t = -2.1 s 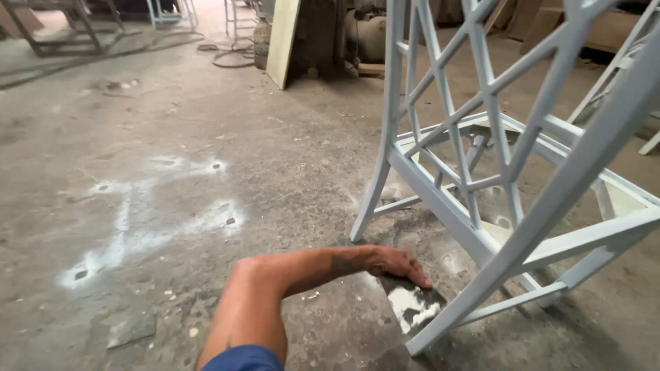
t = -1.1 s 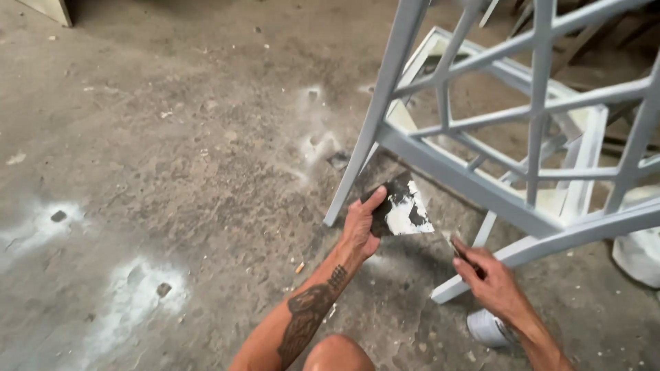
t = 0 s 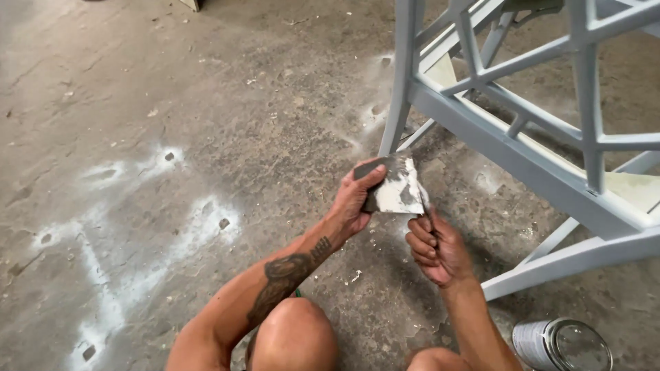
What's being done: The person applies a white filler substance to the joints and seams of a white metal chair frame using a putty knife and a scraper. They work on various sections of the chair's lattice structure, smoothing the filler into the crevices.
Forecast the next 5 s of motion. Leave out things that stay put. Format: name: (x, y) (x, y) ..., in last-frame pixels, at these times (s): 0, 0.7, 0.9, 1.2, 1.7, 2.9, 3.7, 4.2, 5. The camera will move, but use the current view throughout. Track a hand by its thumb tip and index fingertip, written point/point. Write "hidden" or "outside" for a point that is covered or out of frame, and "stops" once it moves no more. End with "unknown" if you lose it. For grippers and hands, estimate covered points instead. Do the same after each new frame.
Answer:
wide metal scraper plate with white filler: (392, 185) (367, 109) (375, 124) (376, 142) (367, 129) (355, 161) (349, 154) (361, 113) (370, 117)
small black-handled putty knife: (427, 214) (459, 204) (460, 202) (446, 198) (416, 174) (373, 182) (398, 198) (422, 174) (394, 164)
left hand: (384, 169)/(381, 160) (365, 89)/(367, 81) (376, 102)/(377, 98) (376, 121)/(378, 115) (366, 116)/(367, 108) (348, 149)/(347, 148) (343, 137)/(343, 139) (362, 98)/(359, 99) (369, 113)/(372, 110)
right hand: (436, 204)/(432, 229) (454, 208)/(455, 216) (472, 204)/(459, 196) (438, 211)/(445, 186) (404, 182)/(417, 163) (365, 186)/(364, 194) (399, 207)/(396, 200) (413, 191)/(423, 173) (381, 176)/(389, 156)

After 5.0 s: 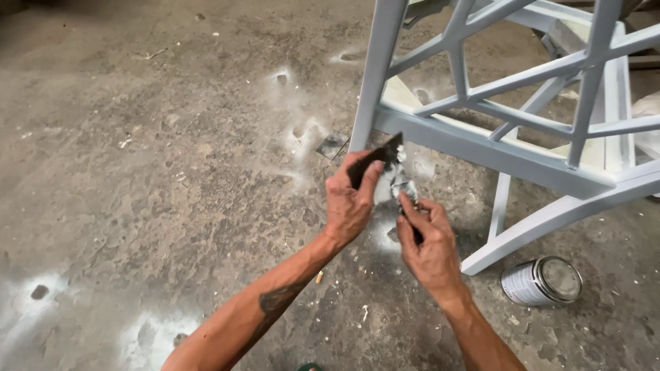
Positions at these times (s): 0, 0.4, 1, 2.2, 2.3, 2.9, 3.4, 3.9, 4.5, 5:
wide metal scraper plate with white filler: (379, 168) (357, 165) (360, 174) (366, 185) (366, 185) (364, 187) (371, 189) stops
small black-handled putty knife: (408, 204) (463, 143) (464, 129) (466, 135) (466, 135) (466, 130) (481, 141) (484, 138) (492, 140) (493, 142)
left hand: (377, 165)/(378, 160) (347, 153)/(346, 153) (352, 160)/(349, 165) (361, 172)/(359, 174) (360, 172)/(359, 174) (361, 174)/(359, 176) (368, 177)/(366, 178) (371, 178)/(368, 180) (377, 179)/(373, 181) (372, 176)/(370, 178)
right hand: (400, 222)/(398, 197) (441, 155)/(468, 132) (439, 135)/(469, 118) (441, 143)/(473, 125) (440, 139)/(473, 122) (437, 137)/(470, 119) (453, 148)/(485, 129) (457, 143)/(484, 123) (466, 146)/(494, 127) (470, 148)/(501, 132)

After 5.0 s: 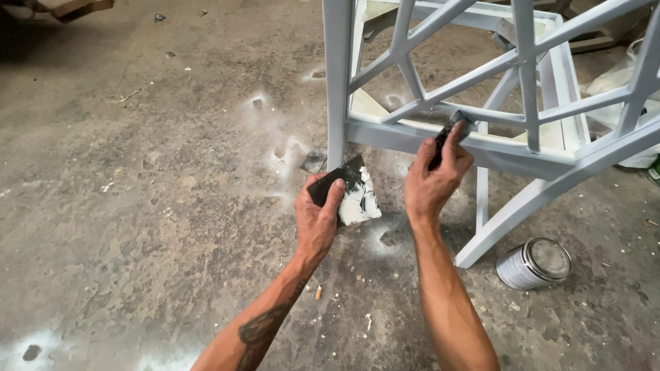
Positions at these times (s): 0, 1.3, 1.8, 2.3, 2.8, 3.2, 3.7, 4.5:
wide metal scraper plate with white filler: (348, 192) (358, 192) (358, 192) (358, 193) (356, 190) (349, 189) (357, 190) (365, 193)
small black-handled putty knife: (452, 134) (466, 134) (474, 135) (483, 136) (483, 138) (445, 134) (470, 138) (499, 138)
left hand: (344, 181)/(342, 183) (357, 180)/(353, 183) (354, 180)/(351, 183) (355, 181)/(353, 183) (354, 178)/(352, 182) (342, 176)/(340, 180) (352, 178)/(349, 181) (363, 181)/(359, 185)
right hand: (431, 142)/(457, 123) (444, 144)/(466, 123) (451, 145)/(473, 125) (460, 146)/(484, 126) (456, 144)/(481, 126) (425, 145)/(446, 125) (450, 148)/(471, 130) (477, 148)/(502, 128)

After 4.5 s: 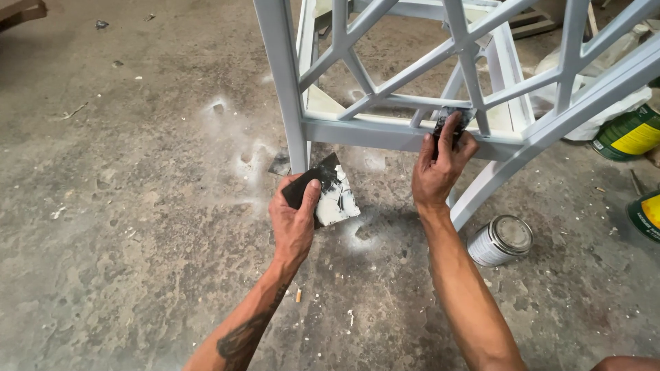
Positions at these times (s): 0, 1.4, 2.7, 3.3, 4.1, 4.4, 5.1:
wide metal scraper plate with white filler: (325, 191) (328, 191) (332, 191) (330, 191) (330, 183) (332, 187) (326, 112)
small black-handled putty knife: (450, 125) (469, 134) (430, 130) (410, 127) (383, 183) (369, 189) (438, 170)
left hand: (321, 180)/(318, 183) (322, 180)/(319, 183) (323, 178)/(321, 179) (324, 179)/(321, 180) (314, 171)/(310, 171) (317, 172)/(314, 159) (309, 95)/(301, 73)
right hand: (431, 136)/(451, 115) (450, 144)/(472, 124) (421, 143)/(433, 126) (425, 129)/(419, 134) (389, 201)/(381, 181) (391, 216)/(365, 184) (447, 174)/(426, 152)

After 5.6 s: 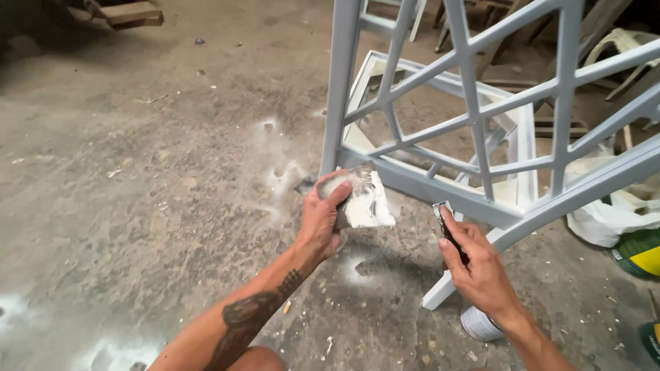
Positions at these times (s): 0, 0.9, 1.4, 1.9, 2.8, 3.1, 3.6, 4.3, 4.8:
wide metal scraper plate with white filler: (358, 199) (330, 182) (330, 87) (293, 117) stops
small black-handled putty knife: (449, 228) (389, 237) (426, 162) (420, 157) (433, 155) (437, 161) (439, 160) (444, 163) (426, 159)
left hand: (354, 186)/(352, 174) (325, 175)/(323, 165) (296, 78)/(316, 75) (274, 116)/(286, 113) (268, 118)/(278, 116) stops
right hand: (443, 243)/(444, 209) (387, 255)/(379, 230) (415, 178)/(416, 154) (412, 171)/(410, 151) (425, 168)/(423, 147) (427, 172)/(427, 149) (432, 172)/(428, 149) (432, 175)/(436, 153) (407, 168)/(420, 145)

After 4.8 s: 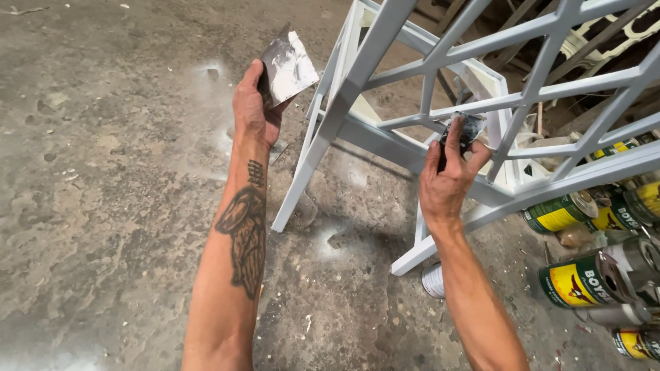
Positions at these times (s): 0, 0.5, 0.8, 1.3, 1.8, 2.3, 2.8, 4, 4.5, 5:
wide metal scraper plate with white filler: (288, 68) (287, 68) (287, 67) (287, 68) (289, 67) (339, 71) (344, 73) stops
small black-handled putty knife: (461, 135) (437, 141) (474, 136) (436, 141) (454, 148) (503, 128) (498, 126) (524, 128) (523, 125) (465, 137)
left hand: (259, 62)/(269, 60) (257, 61)/(269, 59) (259, 61)/(270, 61) (258, 62)/(269, 62) (262, 60)/(272, 59) (313, 54)/(323, 57) (325, 57)/(335, 58) stops
right hand: (434, 143)/(458, 119) (413, 152)/(432, 127) (448, 144)/(475, 123) (414, 151)/(434, 127) (434, 159)/(458, 136) (486, 146)/(498, 118) (480, 143)/(492, 115) (504, 146)/(519, 120) (491, 135)/(521, 108) (443, 146)/(465, 122)

